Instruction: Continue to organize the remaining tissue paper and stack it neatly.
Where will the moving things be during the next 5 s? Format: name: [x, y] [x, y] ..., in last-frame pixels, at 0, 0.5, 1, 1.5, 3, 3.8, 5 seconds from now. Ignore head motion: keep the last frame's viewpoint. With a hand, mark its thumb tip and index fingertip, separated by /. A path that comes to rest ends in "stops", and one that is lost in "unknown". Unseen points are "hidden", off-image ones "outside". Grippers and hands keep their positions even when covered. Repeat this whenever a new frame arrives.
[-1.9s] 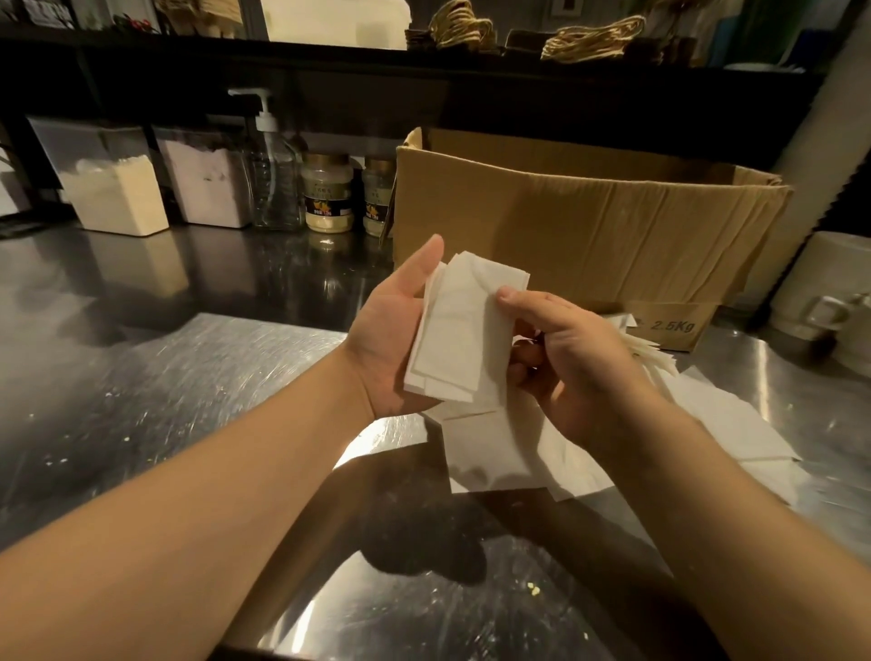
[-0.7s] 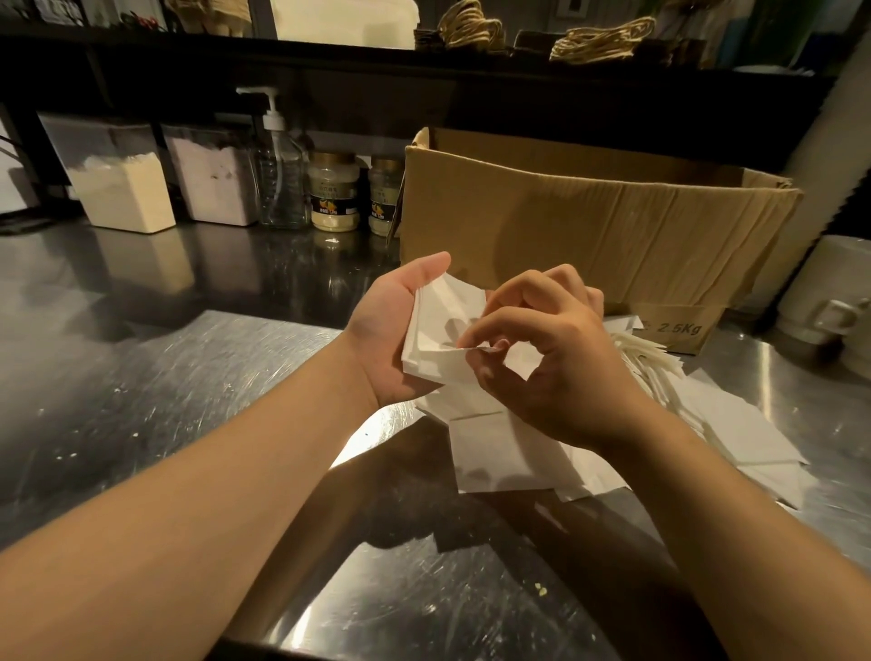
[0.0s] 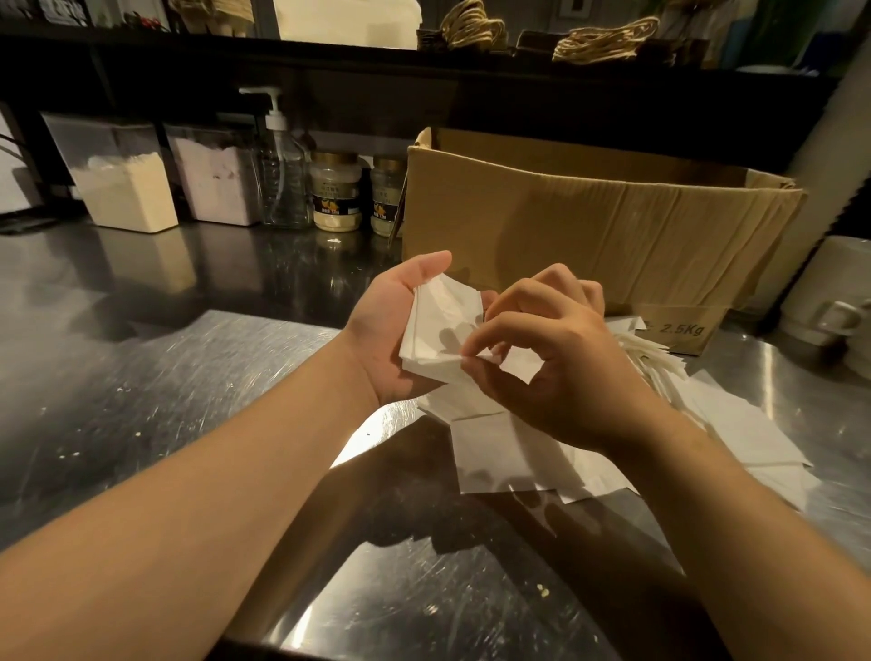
stack of folded white tissues: [442, 330] [442, 315] [447, 307] [448, 308] [449, 330] [419, 305] [416, 301]
folded white tissue: hidden hidden hidden hidden [470, 401] [457, 393] [512, 335]
left hand: [453, 259]/[491, 295] [458, 255]/[480, 266] [475, 261]/[482, 261] [462, 251]/[478, 257] [472, 271]/[507, 295] [420, 245]/[454, 265] [419, 241]/[448, 264]
right hand: [463, 360]/[464, 352] [448, 336]/[462, 339] [433, 349]/[466, 316] [421, 356]/[477, 304] [473, 323]/[495, 285] [424, 419]/[448, 386] [520, 308]/[527, 301]

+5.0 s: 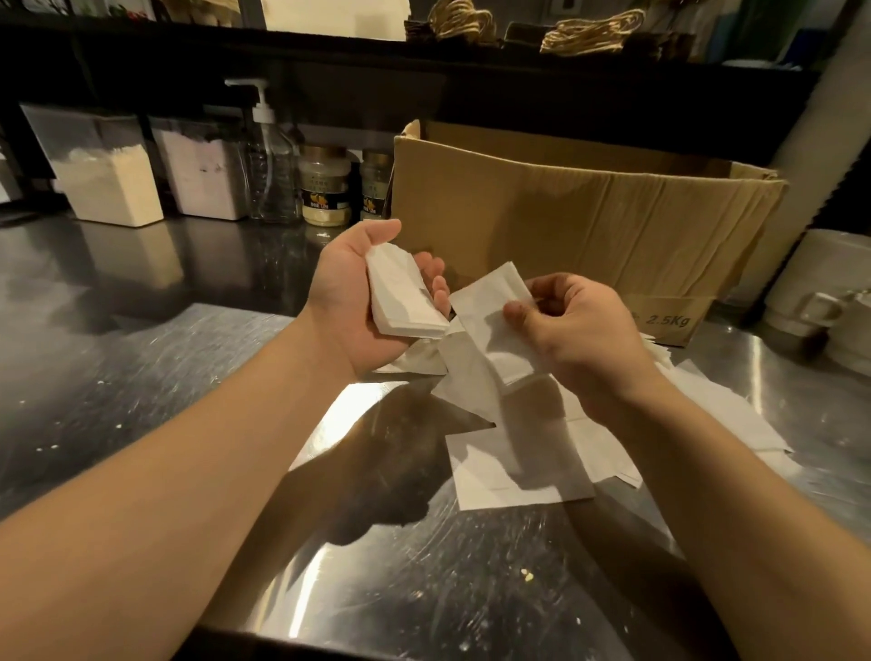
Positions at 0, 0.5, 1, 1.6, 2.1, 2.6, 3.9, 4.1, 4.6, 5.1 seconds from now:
stack of folded white tissues: [403, 292] [419, 306] [452, 318] [451, 335] [428, 310] [415, 301] stops
folded white tissue: [498, 324] [485, 296] [462, 314] hidden hidden hidden hidden hidden hidden hidden
left hand: [405, 230]/[434, 255] [434, 243]/[474, 258] [445, 227]/[502, 283] [483, 289]/[508, 301] [446, 253]/[481, 273] [427, 243]/[459, 259] [412, 239]/[448, 253] [413, 241]/[448, 254] stops
right hand: [506, 297]/[513, 291] [503, 275]/[499, 286] [490, 288]/[491, 299] [432, 412]/[462, 244] [529, 249]/[520, 251] [486, 333]/[485, 317] [524, 334]/[524, 312] [482, 392]/[487, 348] [513, 335]/[506, 328] [514, 332]/[502, 333]

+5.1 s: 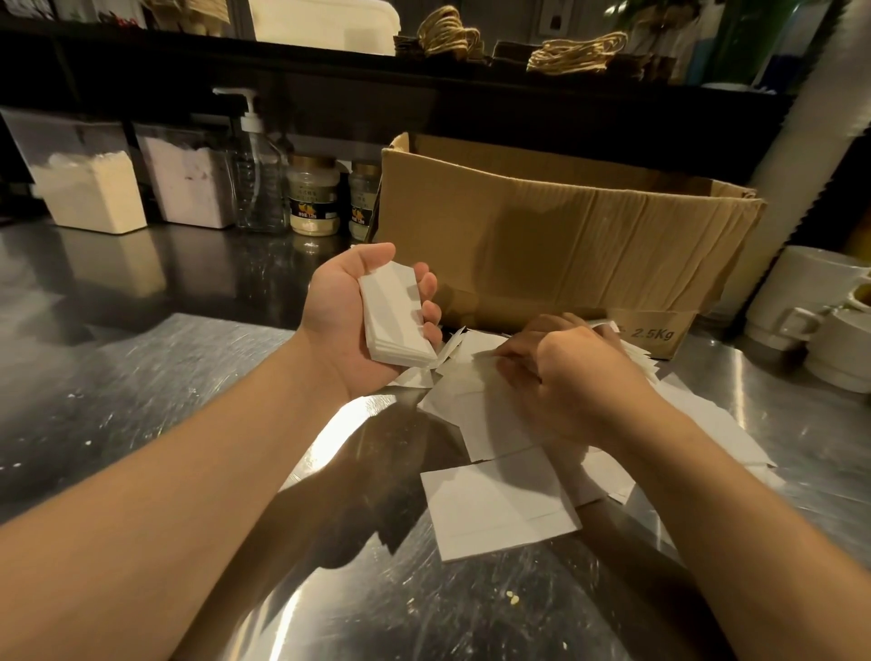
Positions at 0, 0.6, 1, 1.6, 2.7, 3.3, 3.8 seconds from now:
stack of folded white tissues: [395, 315] [395, 315] [397, 316] [402, 321] [435, 353] [438, 372] [440, 331]
small bunch of white tissues: [509, 386] [506, 386] [509, 382] [503, 332] [459, 354] [455, 375] [448, 324]
left hand: [402, 257]/[436, 269] [405, 255]/[440, 269] [407, 258]/[439, 272] [416, 267]/[442, 280] [449, 262]/[487, 304] [495, 312]/[501, 329] [452, 302]/[474, 294]
right hand: [500, 345]/[489, 346] [493, 351]/[492, 352] [498, 341]/[486, 338] [513, 312]/[503, 313] [472, 327]/[487, 296] [484, 315]/[491, 314] [476, 329]/[479, 343]

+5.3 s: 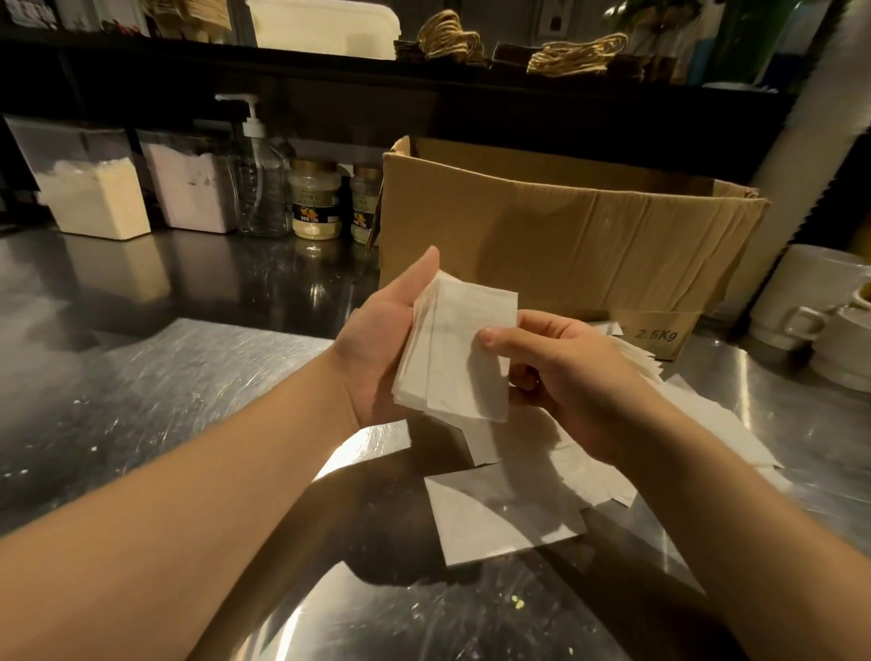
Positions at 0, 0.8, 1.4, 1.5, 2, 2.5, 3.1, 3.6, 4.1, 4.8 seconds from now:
stack of folded white tissues: [449, 349] [443, 374] [445, 378] [445, 378] [450, 370] [449, 368] [446, 380] [448, 382] [450, 374] [454, 391]
left hand: [435, 255]/[493, 302] [474, 339]/[497, 330] [477, 346]/[499, 336] [478, 348]/[500, 338] [478, 330]/[501, 319] [483, 344]/[500, 322] [485, 372]/[507, 347] [485, 374]/[507, 346] [470, 278]/[512, 336] [499, 312]/[516, 339]
right hand: [481, 333]/[472, 333] [485, 323]/[494, 324] [489, 325]/[493, 329] [492, 323]/[496, 327] [430, 455]/[460, 258] [426, 434]/[454, 270] [478, 330]/[485, 319] [493, 322]/[491, 306] [503, 314]/[509, 309] [490, 329]/[490, 319]

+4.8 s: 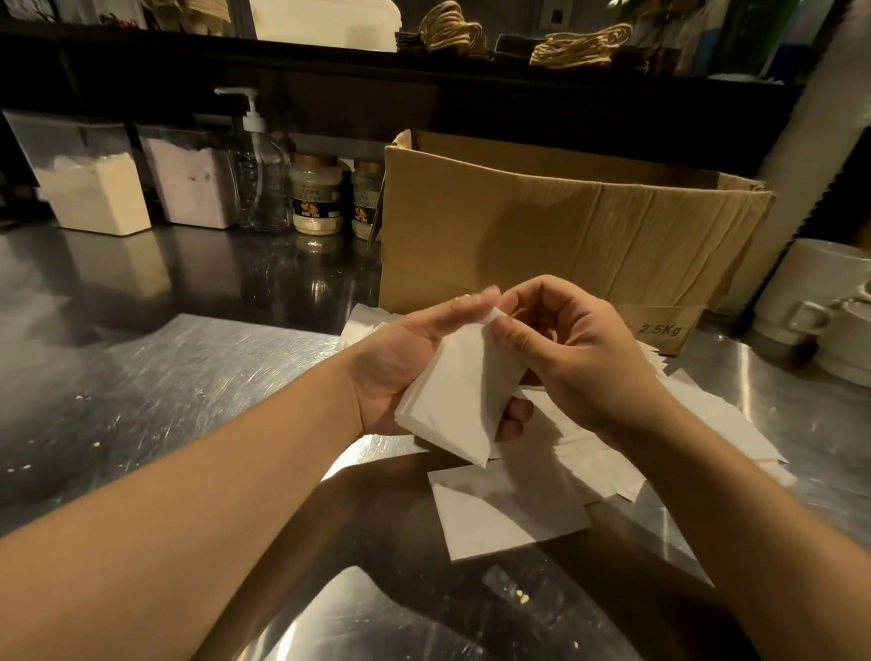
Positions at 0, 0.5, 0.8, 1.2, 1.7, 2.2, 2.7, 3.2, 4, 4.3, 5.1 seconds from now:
stack of folded white tissues: [457, 386] [456, 364] [437, 344] [384, 286] [373, 282] [373, 282] [376, 285] [378, 287] [370, 280] [371, 282] [384, 292]
small bunch of creased white tissues: hidden hidden hidden [391, 367] [391, 367] [385, 376] [391, 375] [390, 375] [425, 377] [430, 407] [437, 369]
left hand: [503, 306]/[520, 333] [482, 326]/[502, 316] [466, 296]/[491, 307] [391, 223]/[431, 239] [373, 220]/[410, 235] [372, 220]/[408, 235] [377, 225]/[410, 239] [379, 226]/[412, 241] [368, 220]/[403, 234] [369, 222]/[404, 236] [400, 243]/[427, 251]
right hand: [494, 323]/[494, 314] [436, 439]/[460, 265] [479, 327]/[496, 261] [432, 371]/[427, 340] [375, 390]/[382, 339] [401, 375]/[396, 363] [411, 366]/[399, 361] [406, 368]/[391, 358] [451, 329]/[447, 344] [437, 312]/[445, 355] [481, 330]/[464, 324]

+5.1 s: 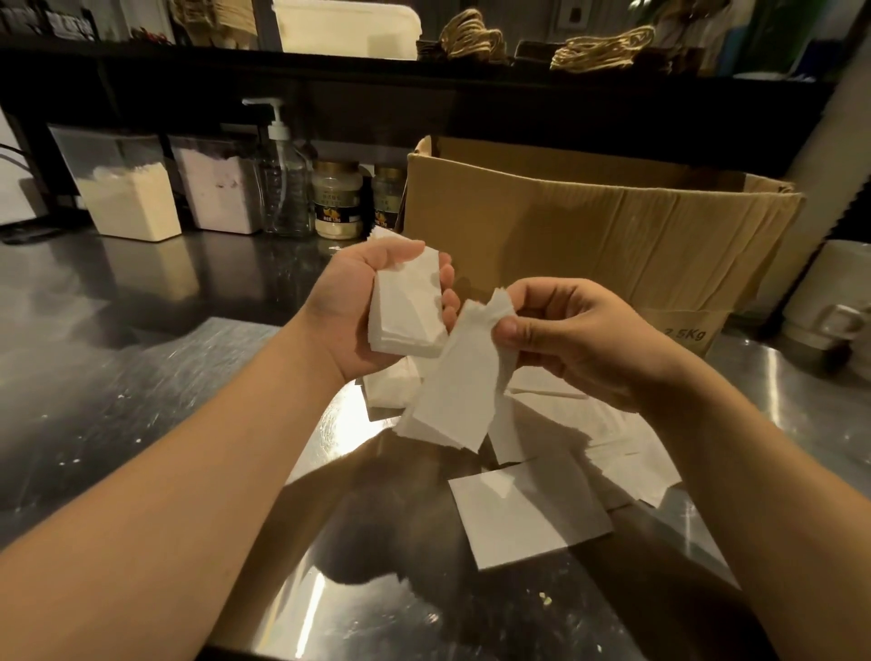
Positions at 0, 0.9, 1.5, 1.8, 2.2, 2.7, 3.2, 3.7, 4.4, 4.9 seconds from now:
stack of folded white tissues: [407, 297] [439, 350] [447, 338] [458, 355] [454, 343] [430, 313] [408, 297] stops
small bunch of creased white tissues: [463, 373] [467, 334] [518, 323] [473, 349] hidden hidden hidden hidden hidden hidden
thin folded white tissue: [393, 386] [393, 386] [393, 386] [393, 386] [393, 386] [393, 386] [393, 386] [393, 386] [393, 386] [417, 380]
left hand: [424, 249]/[449, 257] [460, 260]/[503, 299] [470, 267]/[500, 299] [480, 267]/[514, 302] [485, 285]/[514, 303] [458, 264]/[461, 270] [410, 240]/[433, 254] [407, 242]/[434, 259] stops
right hand: [504, 335]/[486, 329] [500, 287]/[498, 274] [515, 278]/[510, 290] [485, 298]/[483, 306] [427, 398]/[454, 247] [424, 332]/[452, 326] [455, 339]/[463, 344] [427, 396]/[434, 366] [433, 393]/[430, 366] [452, 364]/[439, 357]

